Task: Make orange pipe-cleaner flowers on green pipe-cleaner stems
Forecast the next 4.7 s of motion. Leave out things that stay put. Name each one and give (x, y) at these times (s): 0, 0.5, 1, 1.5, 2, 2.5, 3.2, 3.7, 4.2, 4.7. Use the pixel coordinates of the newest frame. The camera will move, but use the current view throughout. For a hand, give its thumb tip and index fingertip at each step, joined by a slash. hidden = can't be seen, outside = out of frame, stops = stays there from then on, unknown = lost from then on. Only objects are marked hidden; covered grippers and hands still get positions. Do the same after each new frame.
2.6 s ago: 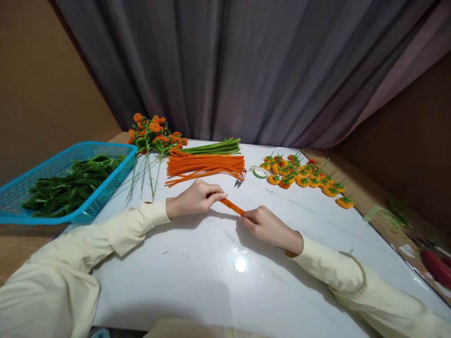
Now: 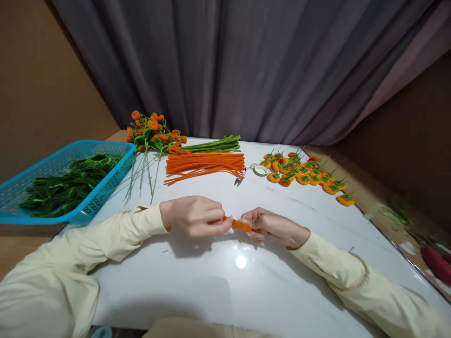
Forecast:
coiled orange pipe cleaner: (238, 225) (233, 207) (231, 203) (221, 165) (220, 174) (221, 182) stops
wooden stick: (238, 225) (228, 201) (228, 200) (221, 159) (219, 165) (223, 169) stops
left hand: (225, 226)/(227, 231) (228, 187)/(230, 181) (225, 182)/(229, 183) (230, 138)/(235, 144) (227, 154)/(228, 165) (229, 171)/(233, 175) (229, 175)/(229, 183) stops
right hand: (250, 231)/(252, 232) (240, 216)/(245, 221) (238, 212)/(237, 212) (218, 181)/(222, 175) (217, 186)/(221, 178) (216, 188)/(218, 179) (215, 185)/(221, 181) (216, 188)/(221, 181) stops

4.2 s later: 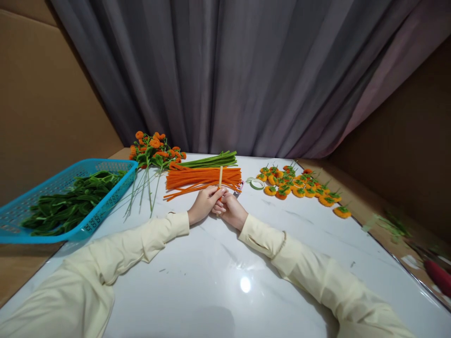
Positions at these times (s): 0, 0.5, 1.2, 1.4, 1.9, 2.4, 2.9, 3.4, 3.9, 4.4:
left hand: (227, 189)/(225, 197) (226, 189)/(224, 199) (224, 189)/(223, 197) (223, 188)/(222, 198) (224, 189)/(223, 198) (226, 189)/(225, 196) (225, 189)/(226, 196) (225, 189)/(228, 194) (226, 189)/(226, 196) (227, 189)/(230, 189)

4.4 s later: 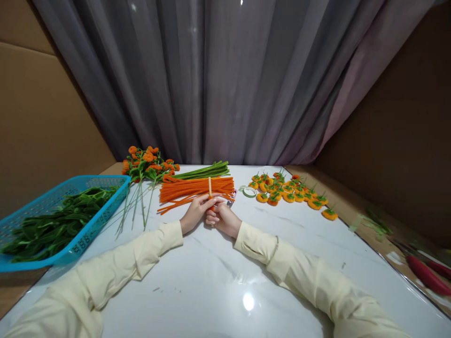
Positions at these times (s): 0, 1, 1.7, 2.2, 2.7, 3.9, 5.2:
coiled orange pipe cleaner: (211, 203) (213, 207) (212, 204) (203, 200) (201, 207) (216, 250) (214, 248)
wooden stick: (210, 193) (212, 195) (212, 193) (202, 194) (208, 197) (235, 246) (300, 252)
left hand: (219, 199)/(222, 199) (219, 202)/(221, 209) (217, 198)/(219, 203) (204, 187)/(212, 191) (209, 195)/(209, 200) (233, 252)/(222, 260) (233, 242)/(233, 251)
right hand: (208, 212)/(210, 204) (208, 210)/(208, 203) (209, 213)/(210, 202) (206, 203)/(204, 204) (217, 203)/(215, 204) (258, 241)/(244, 238) (329, 268)/(332, 265)

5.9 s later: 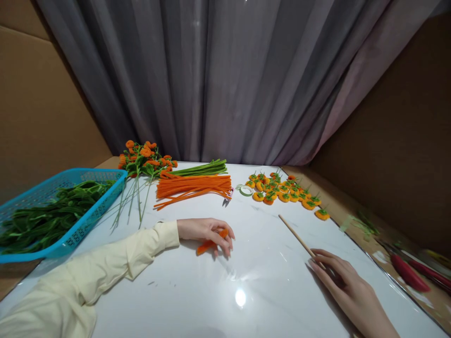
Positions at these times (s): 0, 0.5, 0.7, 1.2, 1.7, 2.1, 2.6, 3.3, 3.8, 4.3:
small bunch of green pipe cleaners: hidden hidden hidden (208, 162) (209, 163) (205, 146) (204, 92) (205, 200) (205, 187) (207, 186)
pile of orange pipe cleaners: (193, 186) (193, 186) (193, 186) (193, 186) (193, 186) (193, 186) (193, 186) (193, 186) (195, 176) (199, 180)
left hand: (230, 244)/(234, 240) (198, 173)/(198, 173) (205, 170)/(204, 167) (205, 168)/(204, 166) (207, 167)/(206, 164) (206, 150)/(204, 155) (207, 97)/(208, 101) (208, 201)/(210, 200) (210, 190)/(209, 188) (213, 181)/(209, 185)
right hand: (314, 266)/(311, 261) (318, 266)/(312, 259) (321, 266)/(314, 259) (323, 267)/(314, 260) stops

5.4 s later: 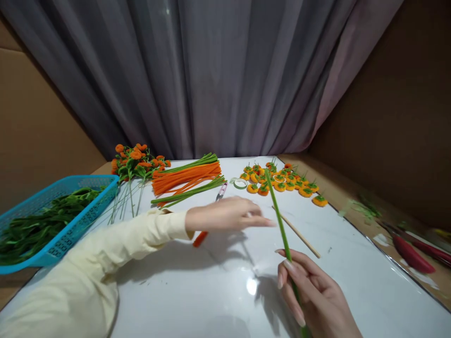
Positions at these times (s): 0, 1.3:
coiled orange pipe cleaner: (200, 238) (200, 217)
left hand: (270, 223)/(261, 227) (210, 207)/(215, 216)

